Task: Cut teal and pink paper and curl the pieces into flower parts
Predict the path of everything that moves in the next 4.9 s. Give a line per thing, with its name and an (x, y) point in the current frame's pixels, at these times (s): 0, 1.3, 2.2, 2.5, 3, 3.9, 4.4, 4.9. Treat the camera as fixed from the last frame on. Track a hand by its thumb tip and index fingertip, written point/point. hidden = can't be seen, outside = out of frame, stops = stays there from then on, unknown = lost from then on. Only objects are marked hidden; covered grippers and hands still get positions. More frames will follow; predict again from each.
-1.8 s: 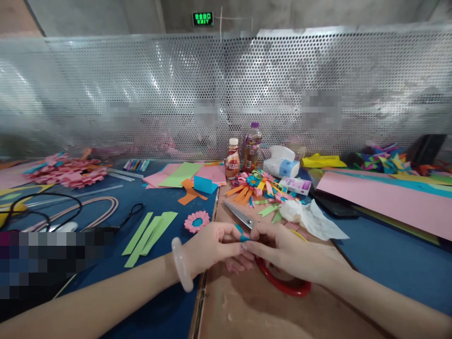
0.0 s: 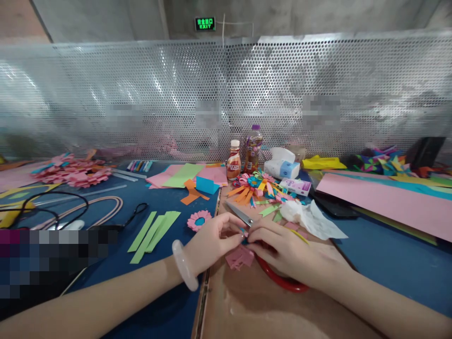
small teal paper strip: (246, 236) (245, 234) (244, 231) (244, 230) (244, 231) (245, 228) stops
left hand: (248, 238)/(248, 229) (246, 236)/(243, 223) (244, 232)/(239, 218) (243, 233)/(239, 219) (245, 235)/(244, 224) (245, 229)/(244, 239) (247, 228)/(245, 237) (245, 227)/(244, 234)
right hand: (254, 246)/(249, 246) (252, 240)/(249, 235) (251, 237)/(249, 235) (251, 236)/(252, 239) (252, 236)/(253, 241) (251, 238)/(252, 239) (253, 233)/(252, 239) (254, 235)/(250, 237)

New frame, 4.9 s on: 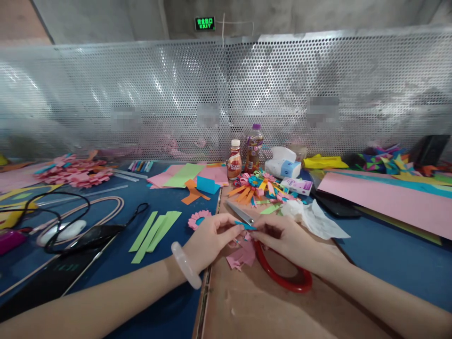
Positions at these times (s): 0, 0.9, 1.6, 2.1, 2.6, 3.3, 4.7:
small teal paper strip: (245, 225) (245, 228) (245, 231) (245, 230) (244, 232) (245, 231) (244, 236)
left hand: (246, 227)/(245, 234) (245, 227)/(244, 236) (243, 228)/(242, 238) (243, 228)/(241, 239) (245, 232)/(243, 243) (247, 236)/(243, 247) (250, 231)/(243, 242)
right hand: (255, 234)/(251, 237) (257, 234)/(256, 244) (255, 236)/(254, 246) (257, 237)/(258, 250) (254, 240)/(255, 247) (253, 243)/(254, 251) (257, 243)/(253, 242)

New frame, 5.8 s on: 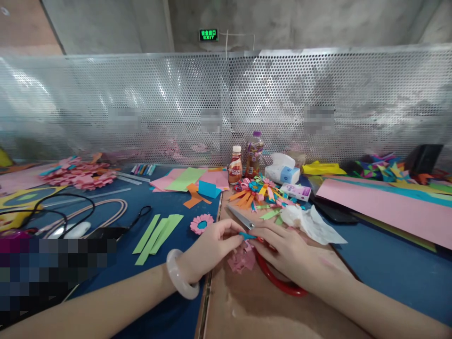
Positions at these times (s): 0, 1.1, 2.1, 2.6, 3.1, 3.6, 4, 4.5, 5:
small teal paper strip: (247, 236) (246, 237) (248, 240) (247, 241) (249, 244) stops
left hand: (248, 238)/(247, 238) (249, 243)/(246, 238) (249, 246)/(249, 241) (247, 249)/(250, 242) (247, 250)/(250, 243) (248, 248)/(251, 241) (247, 247)/(251, 240) (248, 254)/(257, 247) (247, 252)/(254, 242)
right hand: (257, 241)/(251, 239) (258, 240)/(252, 241) (259, 244)/(251, 245) (259, 245)/(252, 245) (260, 248)/(254, 248) (260, 247)/(258, 252) (260, 247)/(256, 248) (259, 247)/(257, 255) (255, 241)/(253, 247)

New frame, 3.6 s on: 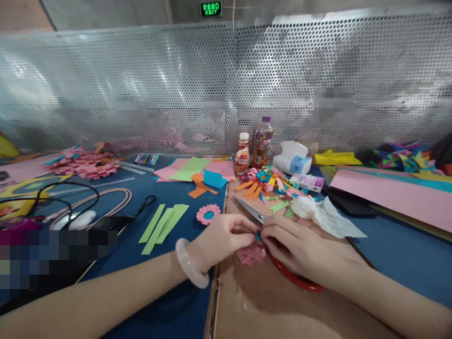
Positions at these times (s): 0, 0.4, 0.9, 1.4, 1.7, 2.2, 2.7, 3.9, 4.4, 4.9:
small teal paper strip: (258, 236) (257, 234) (259, 238) (257, 237) (257, 236) (256, 231) (252, 227) (252, 224) (255, 227) (255, 228)
left hand: (258, 240)/(261, 233) (256, 239)/(260, 231) (258, 246)/(267, 239) (257, 244)/(264, 234) (260, 244)/(264, 233) (257, 239)/(259, 226) (255, 238)/(257, 222) (260, 234)/(254, 215) stops
right hand: (271, 239)/(268, 244) (270, 239)/(265, 239) (269, 238)/(266, 247) (265, 233)/(263, 239) (266, 232)/(264, 241) (265, 230)/(262, 236) (268, 235)/(259, 235) (274, 241)/(264, 241) (271, 229)/(260, 227) (263, 228)/(262, 236)

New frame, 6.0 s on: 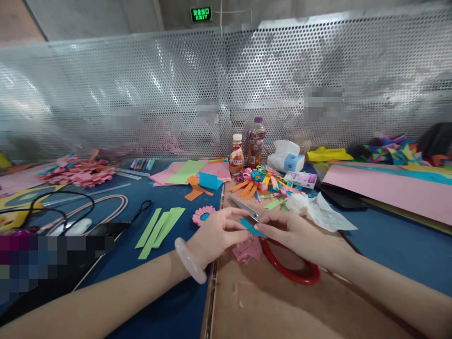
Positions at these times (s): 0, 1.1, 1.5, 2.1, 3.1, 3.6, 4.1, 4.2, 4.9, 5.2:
left hand: (253, 236)/(250, 215) (254, 235)/(253, 207) (249, 219)/(253, 214) (253, 232)/(251, 215) (252, 230)/(251, 211) (252, 232)/(251, 212) (250, 225)/(250, 211) (250, 224)/(250, 211) (254, 228)/(254, 218) (254, 228)/(256, 226)
right hand: (258, 225)/(258, 236) (258, 232)/(260, 239) (265, 237)/(261, 239) (263, 242)/(260, 244) (260, 233)/(256, 235) (258, 229)/(251, 227) (260, 232)/(248, 223) (260, 230)/(249, 219) (258, 226)/(262, 238) (259, 226)/(263, 238)

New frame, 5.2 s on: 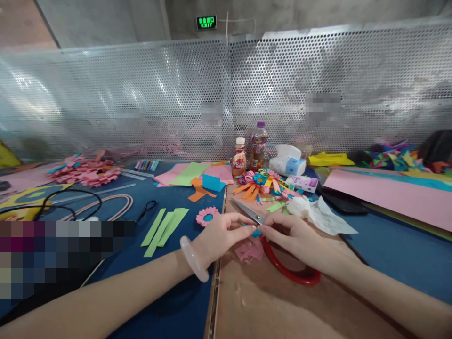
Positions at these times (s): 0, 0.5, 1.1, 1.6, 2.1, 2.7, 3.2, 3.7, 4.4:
left hand: (257, 229)/(258, 227) (255, 232)/(254, 244) (256, 236)/(256, 244) (254, 235)/(255, 242) (254, 234)/(255, 244) (251, 236)/(254, 250) (251, 246)/(256, 246) (252, 247)/(256, 247) (254, 237)/(255, 240)
right hand: (262, 227)/(265, 239) (261, 230)/(264, 241) (261, 231)/(265, 244) (266, 241)/(260, 242) (261, 235)/(259, 237) (262, 241)/(258, 241) stops

